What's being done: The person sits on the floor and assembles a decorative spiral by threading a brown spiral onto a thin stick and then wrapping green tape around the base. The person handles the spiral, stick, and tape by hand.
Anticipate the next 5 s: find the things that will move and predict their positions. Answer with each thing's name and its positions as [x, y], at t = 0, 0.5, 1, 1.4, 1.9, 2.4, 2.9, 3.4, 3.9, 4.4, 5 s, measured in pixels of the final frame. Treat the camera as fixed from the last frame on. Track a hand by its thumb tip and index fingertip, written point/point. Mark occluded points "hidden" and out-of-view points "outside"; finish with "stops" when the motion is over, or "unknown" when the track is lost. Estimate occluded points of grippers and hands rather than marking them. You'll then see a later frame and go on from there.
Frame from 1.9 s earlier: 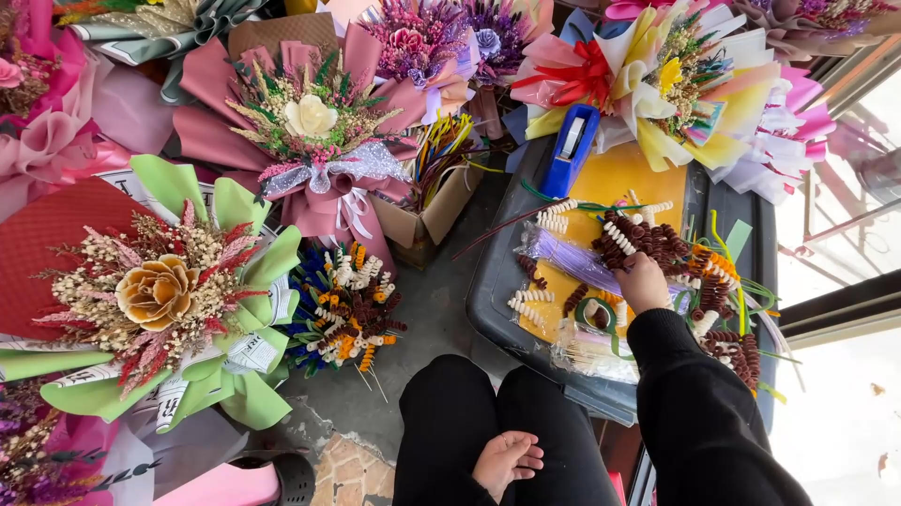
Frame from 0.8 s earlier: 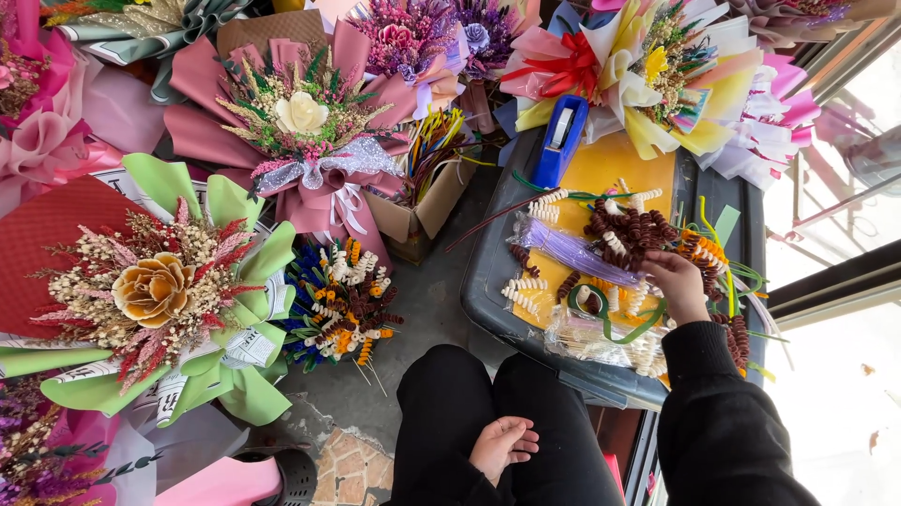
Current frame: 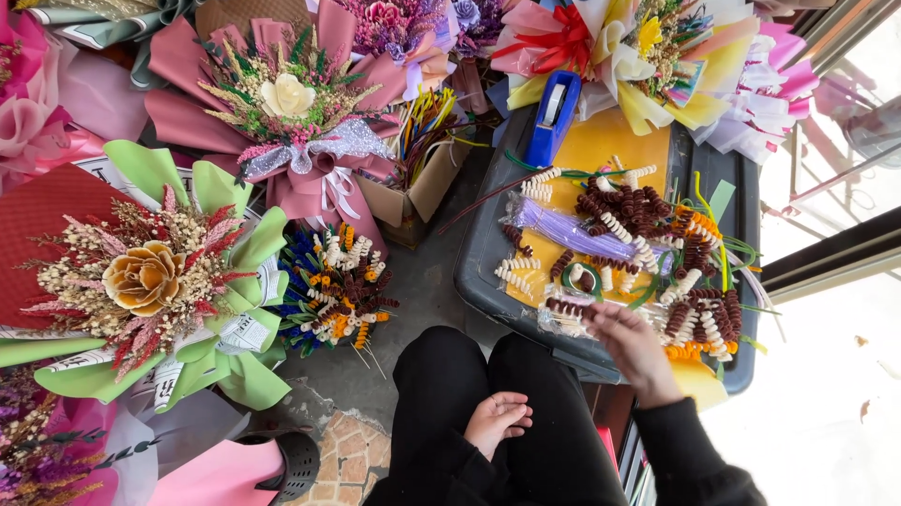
brown pipe-cleaner spiral: [566, 306] [519, 405] [506, 404] [524, 413] [530, 422] [514, 416] [509, 406] [506, 403] [504, 401] [515, 418] [503, 412]
left hand: [526, 407]/[527, 399] [530, 416]/[535, 397] [518, 408]/[517, 408] [525, 416]/[528, 418] [542, 439]/[536, 416] [537, 424]/[535, 414] [531, 417]/[526, 408] [529, 414]/[523, 403] [526, 411]/[522, 402] [541, 432]/[534, 409] [529, 420]/[525, 408]
right hand: [601, 322]/[595, 307] [540, 421]/[533, 418] [552, 418]/[537, 416] [552, 416]/[540, 412] [552, 411]/[545, 407] [539, 420]/[531, 423] [532, 425]/[526, 428] [533, 420]/[526, 427] [531, 428]/[532, 430] [539, 423]/[539, 423] [535, 427]/[532, 423]

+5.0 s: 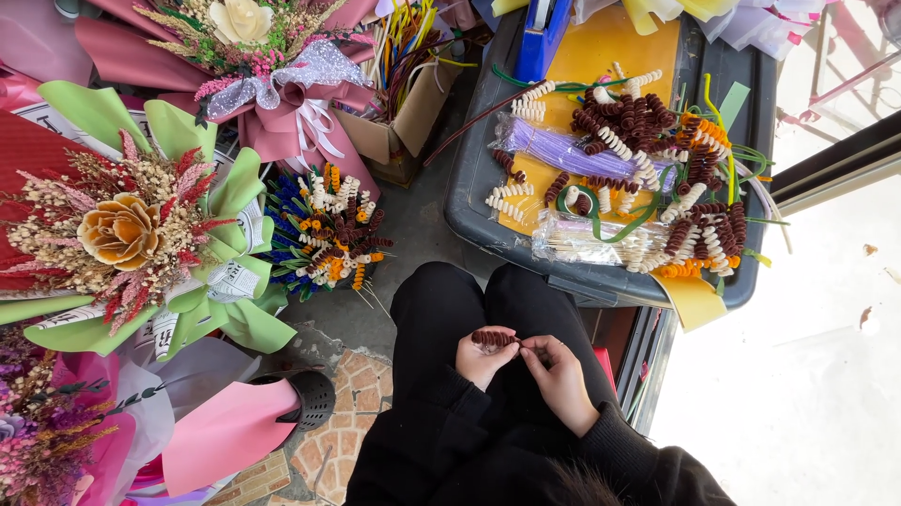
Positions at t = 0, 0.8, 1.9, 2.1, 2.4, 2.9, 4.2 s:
brown pipe-cleaner spiral: [493, 339] [493, 338] [498, 343] [499, 344] [495, 340] [499, 341] [520, 328]
right hand: [524, 351]/[521, 348] [531, 359]/[520, 349] [527, 354]/[523, 349] [530, 354]/[527, 349] [531, 355]/[531, 341] [540, 348]/[533, 342] [540, 346]/[539, 344]

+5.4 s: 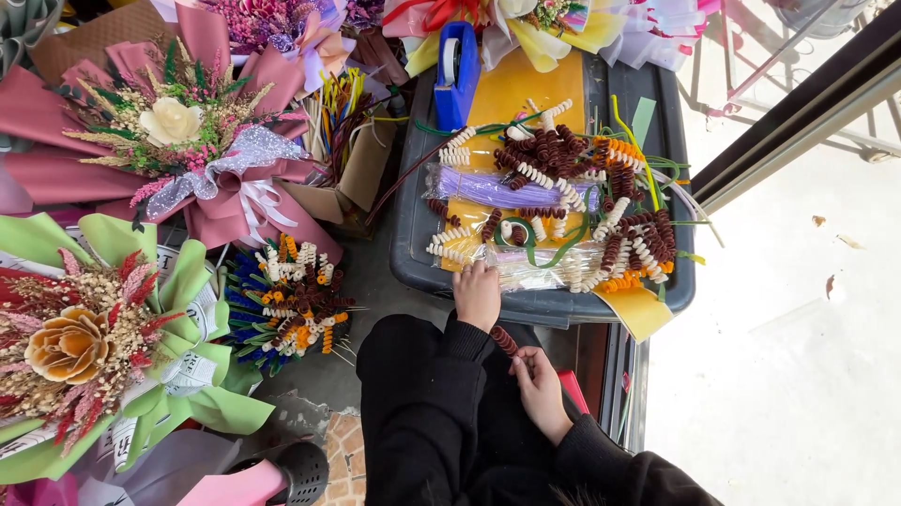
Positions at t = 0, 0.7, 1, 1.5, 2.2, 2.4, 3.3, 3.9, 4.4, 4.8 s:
brown pipe-cleaner spiral: [504, 342] [508, 337] [530, 304] [519, 290] [484, 337] [529, 307] [510, 360] [500, 296] [485, 313] [472, 308]
thin wooden stick: hidden [475, 317] [456, 350] [457, 360] [466, 413] [487, 411] [495, 347] [494, 347] stops
left hand: [492, 277]/[494, 275] [430, 346]/[438, 341] [408, 409]/[412, 400] [410, 428]/[415, 419] [450, 348]/[464, 333] [499, 350]/[513, 328] [495, 337]/[513, 332] [502, 338]/[503, 319] [496, 334]/[492, 320] [490, 333]/[489, 322]
right hand: [516, 357]/[514, 358] [519, 356]/[517, 357] [521, 325]/[519, 327] [514, 317]/[516, 320] [491, 357]/[484, 352] [531, 324]/[532, 322] [509, 376]/[506, 372] [510, 329]/[512, 325] [503, 337]/[504, 330] [502, 333]/[496, 321]

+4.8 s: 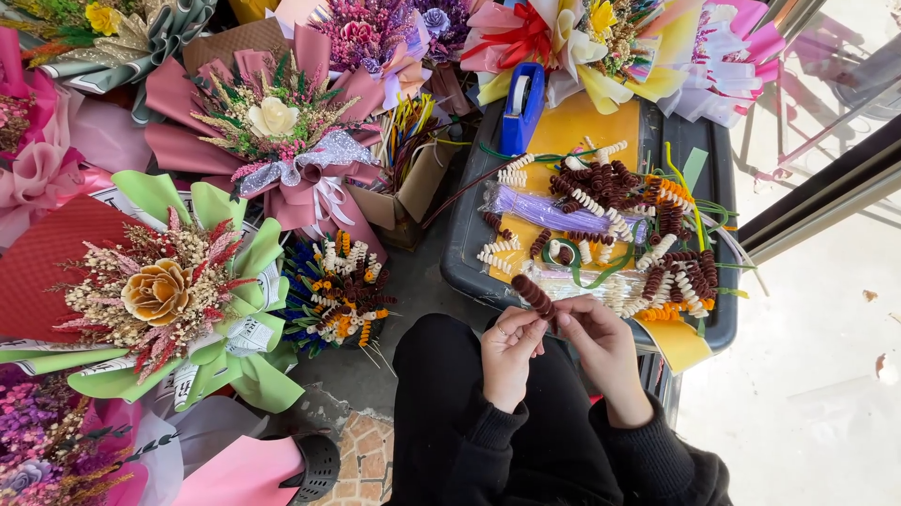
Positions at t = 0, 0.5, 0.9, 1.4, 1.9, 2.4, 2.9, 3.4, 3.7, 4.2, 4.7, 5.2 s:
brown pipe-cleaner spiral: [532, 294] [531, 296] [535, 287] [530, 281] [527, 278] [539, 279] [538, 289] [545, 304] [542, 294] [542, 294] [542, 301] [549, 287]
thin wooden stick: [542, 332] [538, 330] [531, 335] [523, 332] [527, 325] [514, 329] [526, 332] [526, 338] [523, 330] [522, 332] [521, 337] [528, 327]
left hand: [545, 320]/[544, 310] [541, 319]/[539, 308] [551, 325]/[538, 306] [550, 321]/[531, 299] [530, 315]/[530, 300] [514, 313]/[516, 304] [524, 317]/[531, 310] [524, 314]/[521, 314] [518, 318]/[524, 314] [521, 316]/[530, 315] [531, 329]/[522, 336] [532, 313]/[533, 308]
right hand: [559, 316]/[555, 306] [545, 316]/[545, 300] [539, 308]/[540, 297] [538, 308]/[540, 294] [531, 301]/[533, 293] [525, 312]/[530, 298] [535, 304]/[532, 305] [532, 315]/[526, 323] [533, 306]/[527, 308] [528, 304]/[523, 313] [527, 311]/[525, 318] [539, 298]/[533, 300]

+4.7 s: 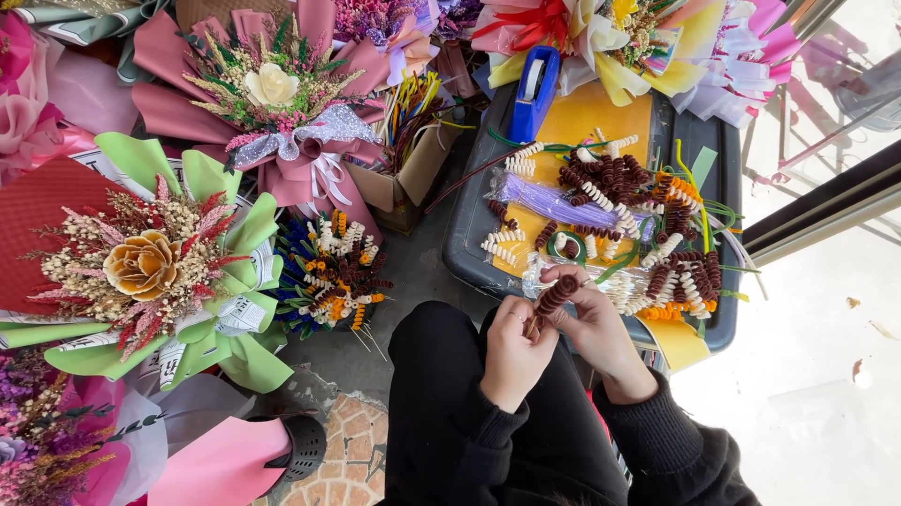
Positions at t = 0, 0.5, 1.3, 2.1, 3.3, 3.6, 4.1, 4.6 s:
brown pipe-cleaner spiral: [556, 295] [567, 281] [567, 293] [518, 291] [497, 323] [500, 324] [502, 324] [505, 319]
thin wooden stick: [532, 332] [542, 322] [536, 414] [564, 339] [580, 357] stops
left hand: [543, 323]/[534, 330] [549, 308]/[550, 303] [551, 325]/[555, 339] [538, 319]/[544, 291] [530, 321]/[521, 311] [532, 322]/[524, 311] stops
right hand: [541, 305]/[538, 312] [553, 292]/[547, 294] [557, 308]/[548, 319] [570, 356]/[568, 354] [540, 324]/[540, 323] [542, 323]/[543, 324] [548, 333]/[550, 327] [549, 336]/[547, 329]

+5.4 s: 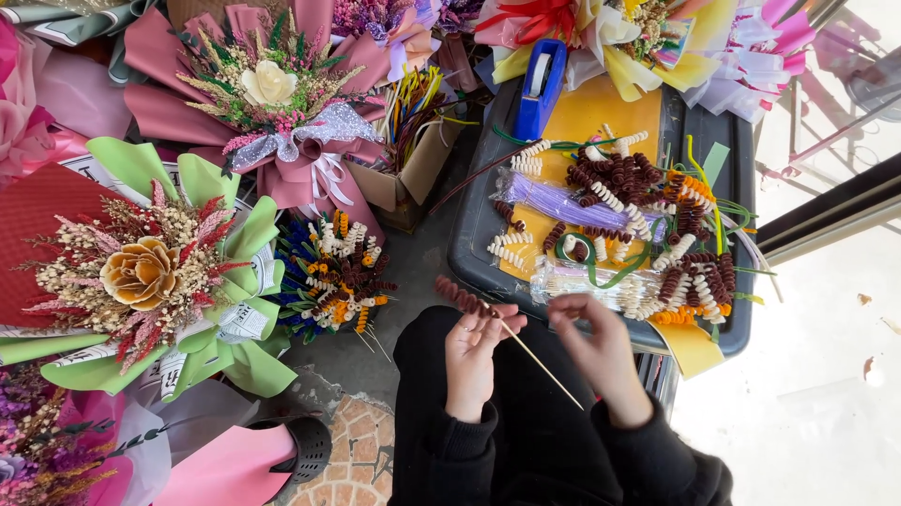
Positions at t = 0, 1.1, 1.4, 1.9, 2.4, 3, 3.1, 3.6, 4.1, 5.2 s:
brown pipe-cleaner spiral: [463, 297] [427, 289] [451, 289] [513, 325] [544, 350] [555, 366] [551, 365] [558, 356] [547, 351] [547, 337]
thin wooden stick: [539, 363] [484, 356] [488, 361] [543, 387] [561, 385] [555, 400] [553, 401] [548, 396] [541, 389] [531, 384]
brown pipe-cleaner spiral: [553, 236] [547, 220] [555, 231] [575, 302] [594, 315] [607, 323] [600, 328] [601, 323] [593, 322] [580, 301]
left hand: [499, 318]/[503, 309] [455, 308]/[456, 304] [475, 313]/[473, 308] [536, 343]/[533, 337] [549, 360]/[550, 350] [554, 370]/[558, 375] [549, 368]/[557, 370] [538, 360]/[527, 359] [535, 365]/[535, 363] [540, 366]/[535, 363]
right hand: [548, 316]/[550, 305] [548, 242]/[555, 230] [561, 257]/[558, 230] [552, 348]/[576, 289] [572, 362]/[600, 304] [571, 369]/[559, 362] [567, 369]/[558, 368] [560, 367]/[549, 375] [552, 361]/[541, 366] [541, 345]/[535, 345]

